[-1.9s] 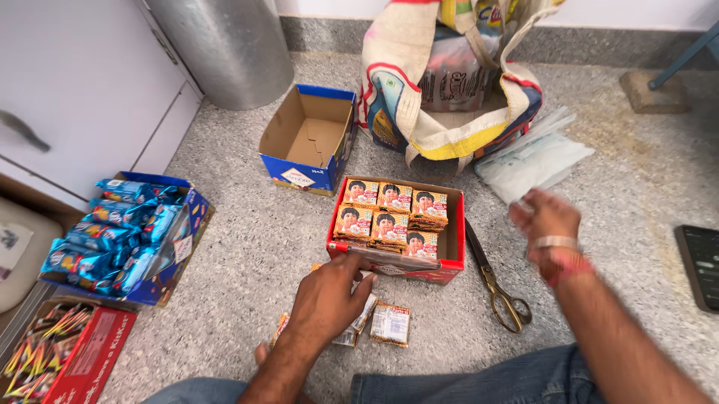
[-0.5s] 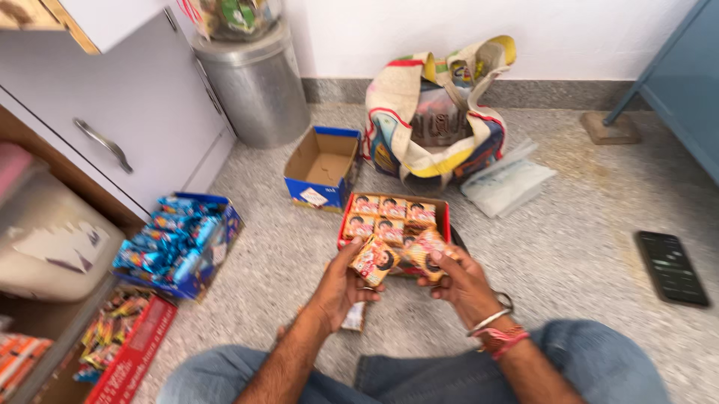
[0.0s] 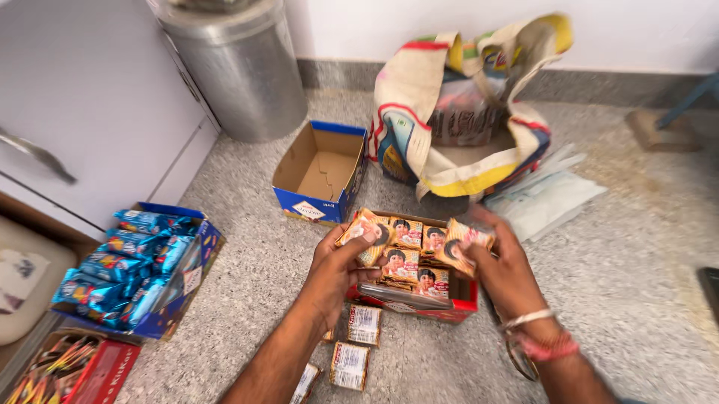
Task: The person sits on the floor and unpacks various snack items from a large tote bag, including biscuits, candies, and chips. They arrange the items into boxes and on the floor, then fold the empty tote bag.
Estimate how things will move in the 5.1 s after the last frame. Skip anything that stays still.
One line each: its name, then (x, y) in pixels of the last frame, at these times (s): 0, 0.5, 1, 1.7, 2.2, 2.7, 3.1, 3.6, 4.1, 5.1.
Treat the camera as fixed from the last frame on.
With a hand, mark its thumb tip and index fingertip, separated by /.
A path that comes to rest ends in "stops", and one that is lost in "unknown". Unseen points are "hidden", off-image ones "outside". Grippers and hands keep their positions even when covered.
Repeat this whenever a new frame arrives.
yellow Parle-G biscuit packet: (464, 246) (436, 263) (436, 271) (432, 268) (431, 252) stops
yellow Parle-G biscuit packet: (365, 236) (368, 242) (370, 246) (372, 246) (372, 247) (373, 248) (374, 248) (375, 248) (388, 265) (393, 259)
left hand: (371, 232)/(372, 227) (376, 237)/(373, 232) (378, 244)/(372, 235) (382, 246)/(374, 237) (384, 249)/(374, 234) (385, 251)/(375, 237) (385, 251)/(375, 237) (389, 251)/(377, 239) (400, 273)/(379, 255) (396, 269)/(385, 238)
right hand: (464, 242)/(467, 220) (441, 267)/(462, 251) (441, 273)/(466, 260) (452, 268)/(458, 260) (424, 304)/(436, 300) (406, 324)/(421, 304) (408, 326)/(417, 303) (405, 328)/(401, 290) (421, 300)/(428, 293) (405, 267)/(407, 230)

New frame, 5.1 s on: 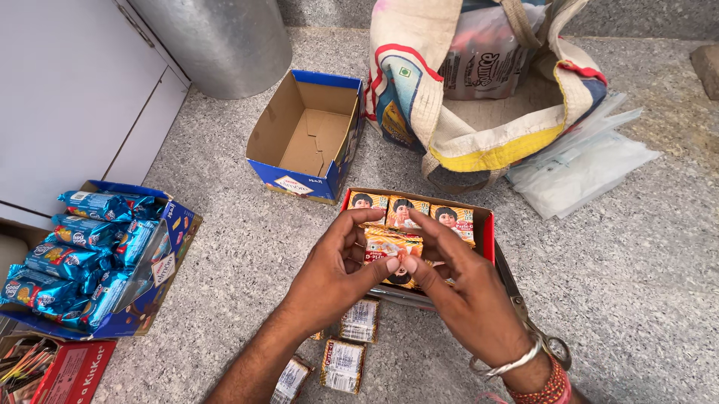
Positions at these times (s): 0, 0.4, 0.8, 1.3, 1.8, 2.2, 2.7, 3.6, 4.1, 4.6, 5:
yellow Parle-G biscuit packet: (393, 250) (398, 235) (385, 257) (401, 251) (409, 244) (408, 249) (385, 264) (367, 273) stops
left hand: (396, 263)/(384, 221) (384, 247)/(374, 229) (340, 246)/(328, 207) (352, 276)/(328, 219) (389, 339)/(374, 299) (385, 339)/(367, 295) (354, 280)/(348, 273) (338, 278)/(343, 263) (340, 273)/(343, 260) (338, 270)/(341, 258) (343, 261)/(345, 254)
right hand: (408, 264)/(411, 213) (409, 258)/(423, 210) (392, 280)/(396, 239) (407, 259)/(417, 226) (419, 247)/(428, 217) (415, 251)/(422, 222) (396, 272)/(402, 239) (379, 296)/(377, 256) (388, 297)/(377, 261) stops

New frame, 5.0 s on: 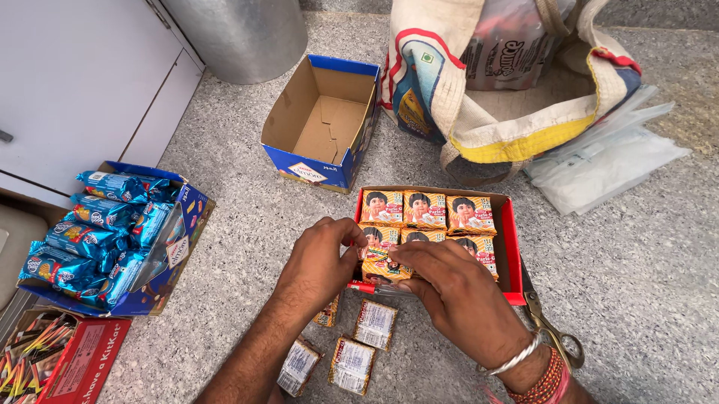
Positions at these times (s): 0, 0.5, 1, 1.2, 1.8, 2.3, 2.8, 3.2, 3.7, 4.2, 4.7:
yellow Parle-G biscuit packet: (384, 264) (387, 269) (388, 271) (385, 271) (377, 277) (373, 277) (378, 279) (377, 281) (373, 281) (379, 283) (379, 283)
yellow Parle-G biscuit packet: (327, 313) (327, 313) (327, 313) (327, 313) (327, 313) (327, 313) (327, 313) (327, 313) (327, 313) (326, 311) (318, 210)
left hand: (356, 252)/(357, 245) (357, 263)/(362, 241) (358, 268)/(363, 241) (357, 267)/(364, 241) (353, 256)/(370, 240) (361, 258)/(359, 234) (367, 259)/(350, 250) (383, 272)/(352, 256) (369, 258)/(350, 259) (336, 288)/(320, 265) (317, 209)/(300, 198)
right hand: (408, 286)/(395, 254) (410, 293)/(396, 260) (415, 291)/(398, 261) (410, 290)/(395, 261) (400, 285)/(380, 268) (395, 291)/(373, 264) (407, 286)/(404, 276) (399, 283)/(400, 271) (398, 278)/(402, 269) (360, 346)/(364, 333) (412, 263)/(422, 225)

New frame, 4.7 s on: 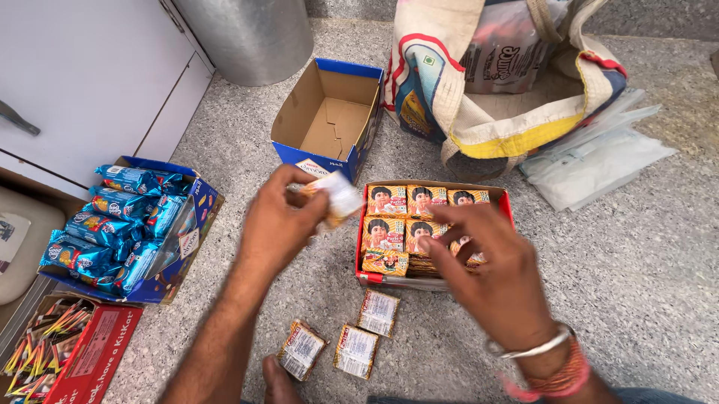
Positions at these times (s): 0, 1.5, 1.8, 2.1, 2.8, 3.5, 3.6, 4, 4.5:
yellow Parle-G biscuit packet: (333, 199) (433, 265) (432, 268) (435, 270) (429, 272) stops
left hand: (330, 199)/(314, 190) (390, 257)/(371, 250) (390, 258)/(370, 254) (389, 258)/(369, 255) (391, 258)/(370, 255) (391, 257)/(376, 251) (391, 256)/(376, 250) (390, 255)/(373, 248) (388, 252)/(368, 248)
right hand: (421, 246)/(431, 212) (437, 287)/(436, 249) (437, 291)/(440, 253) (440, 292)/(441, 255) (432, 271)/(444, 258) (432, 274)/(446, 265) (433, 273)/(448, 265) (434, 268)/(440, 260) (435, 265)/(444, 257)

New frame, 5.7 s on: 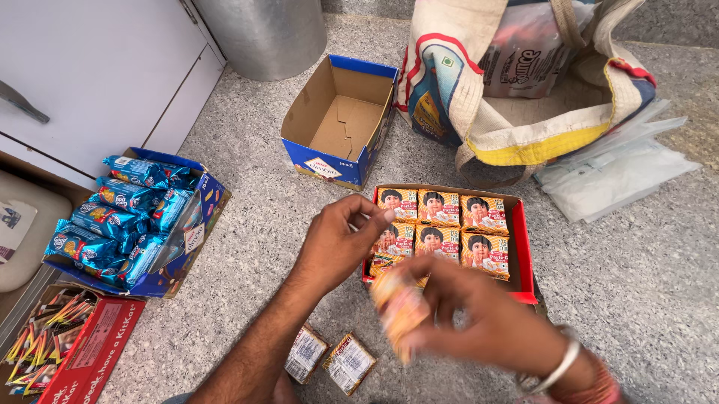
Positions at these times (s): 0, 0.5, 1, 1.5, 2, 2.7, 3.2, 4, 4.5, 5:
yellow Parle-G biscuit packet: (401, 311) (430, 246) (496, 267) (502, 276) (499, 285) (490, 279) (491, 286) (488, 285) (506, 288) (501, 290)
left hand: (394, 214)/(381, 225) (429, 255)/(419, 209) (449, 314)/(454, 274) (437, 308)/(452, 276) (437, 306)/(447, 278) (436, 305)/(445, 279) (434, 304)/(444, 280) (433, 304)/(443, 279) (435, 306)/(442, 278) (465, 337)/(482, 245)
right hand: (411, 344)/(397, 283) (454, 270)/(442, 215) (509, 290)/(504, 251) (517, 297)/(507, 260) (514, 301)/(501, 268) (503, 292)/(497, 258) (503, 310)/(503, 277) (478, 312)/(503, 277) (498, 314)/(510, 275) (495, 316)/(501, 275)

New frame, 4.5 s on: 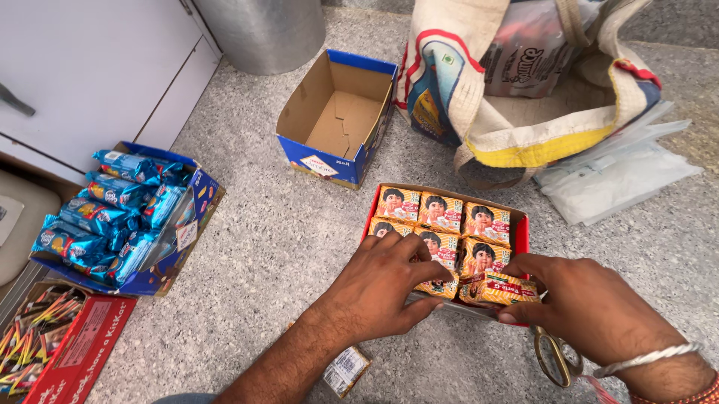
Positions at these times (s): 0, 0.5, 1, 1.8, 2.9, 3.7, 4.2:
yellow Parle-G biscuit packet: (507, 291) (501, 292) (493, 290) (482, 295) (491, 304) stops
yellow Parle-G biscuit packet: (347, 370) (347, 370) (347, 370) (347, 370) outside (514, 387) (492, 297)
yellow Parle-G biscuit packet: (300, 350) (300, 350) (300, 350) (300, 350) (289, 386) outside (300, 364)
left hand: (434, 309)/(442, 280) (464, 341)/(483, 248) (461, 326)/(471, 245) (459, 313)/(467, 257) (304, 376)/(281, 337) (320, 316)/(376, 292) (328, 248)/(323, 250)
right hand: (498, 317)/(511, 277) (495, 319)/(501, 277) (488, 310)/(508, 280) (479, 291)/(508, 287) outside/(321, 367) (526, 362)/(498, 335) (500, 258)/(511, 245)

